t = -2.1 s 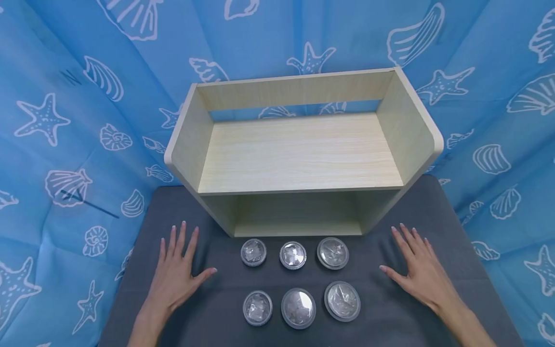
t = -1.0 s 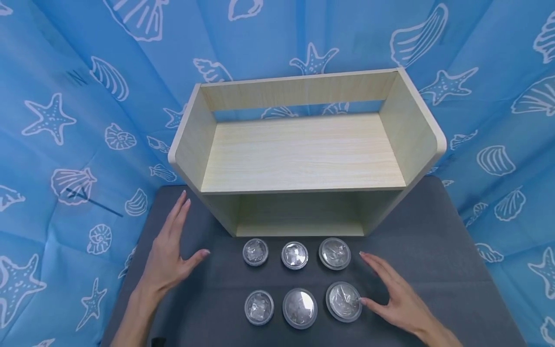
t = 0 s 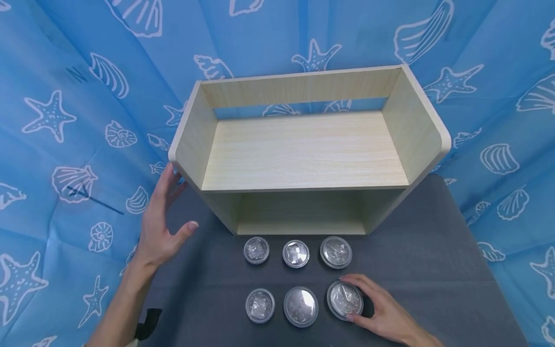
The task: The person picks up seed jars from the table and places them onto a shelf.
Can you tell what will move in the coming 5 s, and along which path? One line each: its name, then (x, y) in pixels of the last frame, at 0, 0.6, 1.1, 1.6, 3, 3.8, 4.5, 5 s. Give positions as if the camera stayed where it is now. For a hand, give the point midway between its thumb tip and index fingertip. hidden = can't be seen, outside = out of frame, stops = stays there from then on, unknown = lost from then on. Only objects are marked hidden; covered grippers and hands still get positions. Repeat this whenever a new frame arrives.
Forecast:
large clear plastic seed jar: (345, 300) (345, 299) (345, 294) (337, 282) (295, 249) (266, 211) (243, 173) (232, 159)
left hand: (188, 195) (187, 176) (188, 162) (185, 153) (185, 136) stops
right hand: (348, 298) (347, 301) (347, 294) (339, 283) (293, 249) (265, 210) (241, 169) (232, 155)

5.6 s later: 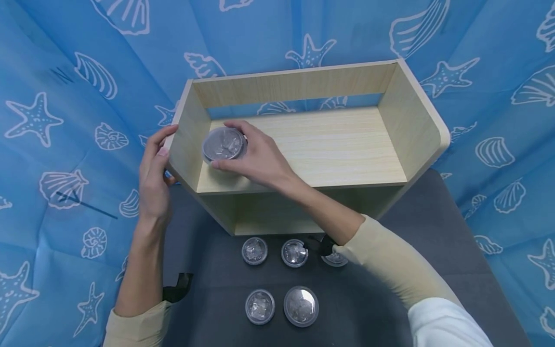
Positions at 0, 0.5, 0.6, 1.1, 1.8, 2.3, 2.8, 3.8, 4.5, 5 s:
right hand: (224, 143) (224, 140) (224, 141) (225, 139) (242, 141) (262, 151) (288, 168) (328, 209) (337, 227) (339, 234)

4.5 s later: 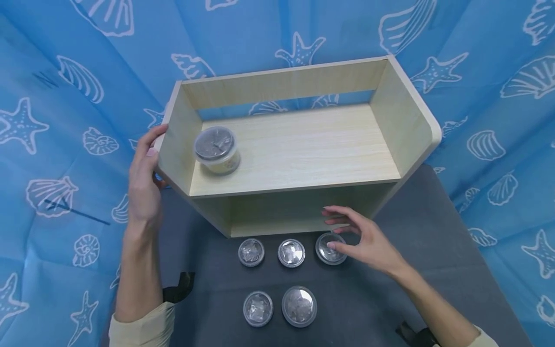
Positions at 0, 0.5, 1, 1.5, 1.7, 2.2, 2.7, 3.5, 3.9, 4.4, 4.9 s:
large clear plastic seed jar: (331, 249) (331, 249) (331, 249) (331, 248) (331, 247) (330, 247) (329, 247) (333, 246) (335, 242) (333, 237) (330, 232)
right hand: (332, 226) (334, 232) (338, 238) (339, 246) (338, 246) (334, 247) (334, 246) (338, 244) (342, 240) (340, 236) (339, 228)

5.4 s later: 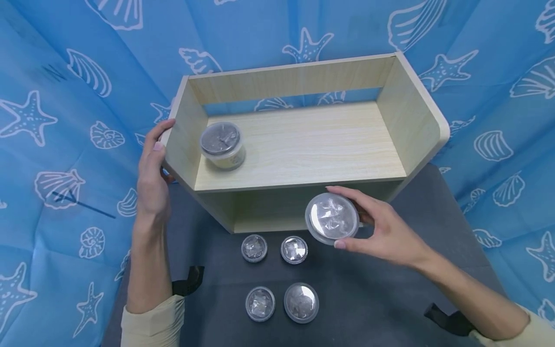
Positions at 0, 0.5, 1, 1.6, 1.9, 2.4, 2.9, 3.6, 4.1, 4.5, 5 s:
large clear plastic seed jar: (332, 219) (323, 205) (316, 179) (305, 153) (302, 142) (296, 135) (292, 134) stops
right hand: (337, 216) (328, 202) (322, 175) (310, 147) (306, 136) (301, 127) (298, 127) (307, 125) (322, 140) (334, 160) (336, 197)

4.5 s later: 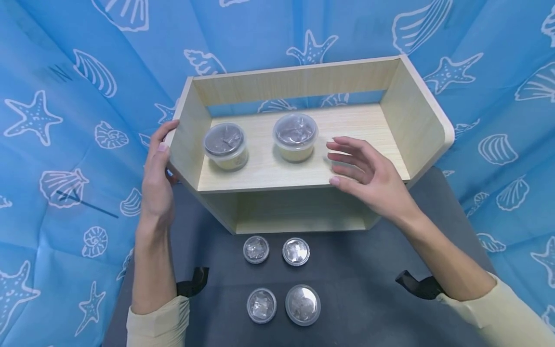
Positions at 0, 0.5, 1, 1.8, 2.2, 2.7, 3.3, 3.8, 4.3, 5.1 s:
large clear plastic seed jar: (303, 305) (303, 305) (303, 305) (303, 305) (303, 305) (303, 305) (303, 305) (302, 304) (304, 306) (312, 285)
right hand: (338, 162) (339, 199) (333, 224) (311, 266) (306, 282) (306, 296) (304, 305) (304, 306) (304, 307) (313, 286)

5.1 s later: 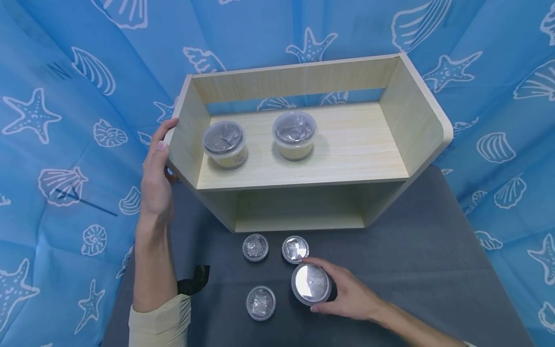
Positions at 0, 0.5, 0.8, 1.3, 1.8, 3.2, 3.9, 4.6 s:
large clear plastic seed jar: (311, 283) (317, 271) (322, 261) (330, 248) (334, 229) (358, 153) (356, 134) (354, 131)
right hand: (312, 284) (318, 270) (322, 261) (331, 247) (335, 229) (362, 147) (365, 126) (365, 123)

